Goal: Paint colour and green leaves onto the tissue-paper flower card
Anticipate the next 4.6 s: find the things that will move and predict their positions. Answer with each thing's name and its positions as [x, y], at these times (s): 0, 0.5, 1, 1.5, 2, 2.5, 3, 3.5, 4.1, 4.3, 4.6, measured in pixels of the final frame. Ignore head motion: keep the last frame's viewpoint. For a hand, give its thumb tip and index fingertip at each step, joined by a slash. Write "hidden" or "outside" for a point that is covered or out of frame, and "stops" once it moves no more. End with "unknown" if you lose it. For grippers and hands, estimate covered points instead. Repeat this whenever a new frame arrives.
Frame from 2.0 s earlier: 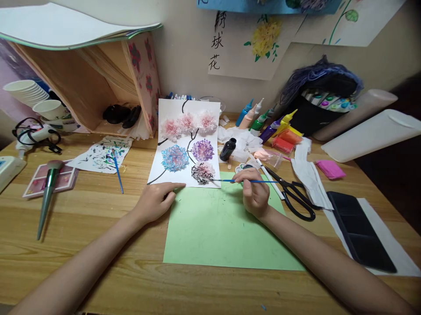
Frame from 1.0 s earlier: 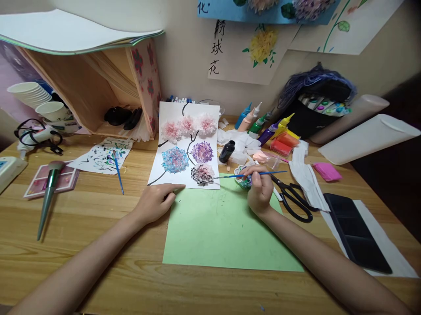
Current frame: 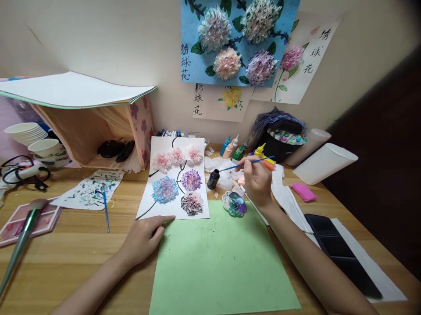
thin blue paintbrush: [245, 164] [245, 163] [245, 164] [255, 168] [233, 205] stops
right hand: [246, 161]/[238, 167] [248, 160]/[240, 163] [247, 161]/[239, 164] [261, 164]/[251, 167] [239, 205]/[233, 205] [239, 204]/[233, 206] [241, 205]/[234, 207] [240, 204]/[233, 206] [236, 205]/[228, 204] stops

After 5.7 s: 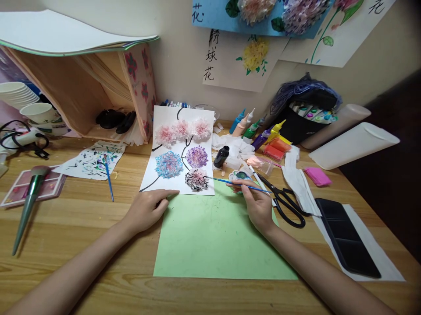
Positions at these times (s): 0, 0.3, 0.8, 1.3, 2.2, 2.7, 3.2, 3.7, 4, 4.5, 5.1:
right hand: [241, 186]/[232, 181] [238, 188]/[229, 182] [237, 188]/[228, 181] [239, 189]/[230, 188] [244, 192]/[233, 189] [236, 192]/[226, 187] [241, 191]/[231, 188] [239, 193]/[229, 191] [239, 194]/[229, 192] [238, 195]/[229, 195] [237, 191]/[227, 188]

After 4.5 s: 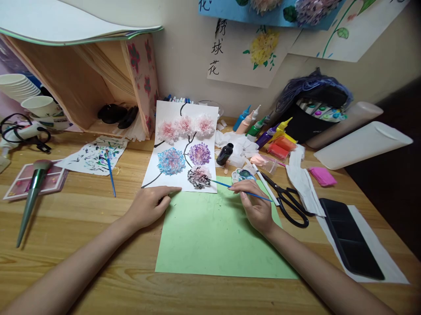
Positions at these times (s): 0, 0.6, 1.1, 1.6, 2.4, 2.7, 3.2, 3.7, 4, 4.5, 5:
thin blue paintbrush: [239, 189] [240, 186] [238, 182] [239, 182] [238, 182] [238, 182] [236, 171] [232, 167] [234, 164] [231, 166] [274, 137]
right hand: [241, 193]/[232, 193] [241, 189]/[231, 186] [240, 184]/[230, 180] [242, 184]/[232, 180] [240, 185]/[230, 182] [242, 185]/[231, 181] [236, 171]/[226, 173] [231, 167]/[221, 171] [236, 163]/[226, 166] [233, 164]/[223, 167] [289, 123]/[272, 134]

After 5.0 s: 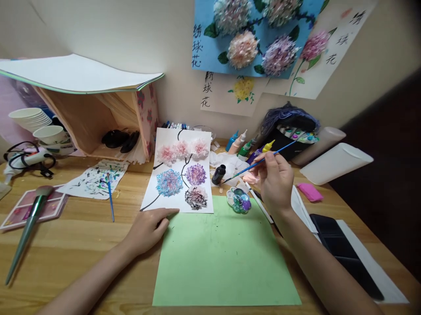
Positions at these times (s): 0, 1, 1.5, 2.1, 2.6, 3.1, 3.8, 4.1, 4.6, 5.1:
thin blue paintbrush: [258, 163] [247, 148] [256, 152] [211, 181] [211, 180] [212, 180] [85, 204] [86, 205] [87, 207] [88, 209]
left hand: [165, 219]/[178, 210] [164, 218]/[178, 210] [165, 218]/[179, 210] [166, 219]/[179, 212] [166, 219]/[179, 211] [149, 209]/[163, 204] [59, 199]/[76, 195] [64, 200]/[81, 195] stops
right hand: [268, 152]/[256, 160] [248, 145]/[240, 153] [258, 148]/[245, 154] [210, 181]/[206, 186] [211, 179]/[208, 186] [211, 185]/[204, 182] [90, 211]/[83, 209] [89, 214]/[88, 215] [93, 219]/[89, 221] [95, 220]/[93, 223]

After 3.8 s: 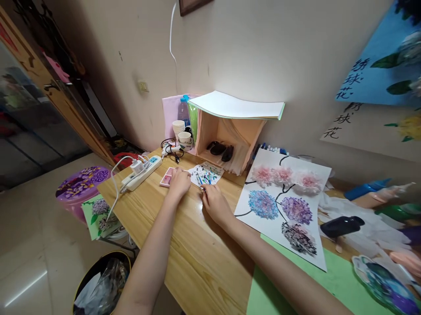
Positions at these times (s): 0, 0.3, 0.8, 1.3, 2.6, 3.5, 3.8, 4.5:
thin blue paintbrush: [202, 186] [201, 187] [201, 189] [201, 190] [202, 189] [204, 194] [239, 195] outside
left hand: [187, 176]/[191, 177] [188, 177]/[192, 178] [188, 177]/[192, 178] [188, 177]/[192, 179] [189, 177]/[193, 179] [189, 177]/[193, 180] [190, 176]/[193, 179] [293, 236]/[288, 245]
right hand: [204, 193]/[199, 189] [203, 195]/[199, 194] [203, 199]/[199, 199] [205, 201]/[201, 202] [203, 197]/[198, 193] [208, 203]/[203, 199] [241, 194]/[231, 192] outside

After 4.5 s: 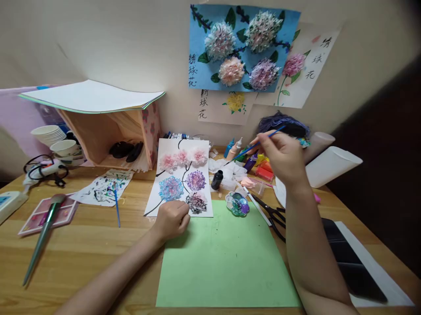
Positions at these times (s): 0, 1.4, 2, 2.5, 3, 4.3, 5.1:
thin blue paintbrush: [251, 147] [238, 154] [234, 156] [237, 155] [238, 154] [199, 182] [200, 181]
left hand: [184, 213]/[183, 222] [185, 213]/[183, 223] [185, 214]/[184, 223] [186, 214]/[184, 223] [186, 214]/[184, 224] [190, 218]/[187, 226] [190, 218]/[187, 226]
right hand: [260, 135]/[252, 144] [242, 143]/[240, 154] [235, 150]/[232, 158] [238, 151]/[235, 157] [242, 148]/[237, 156] [200, 178]/[200, 183] [201, 177]/[202, 183]

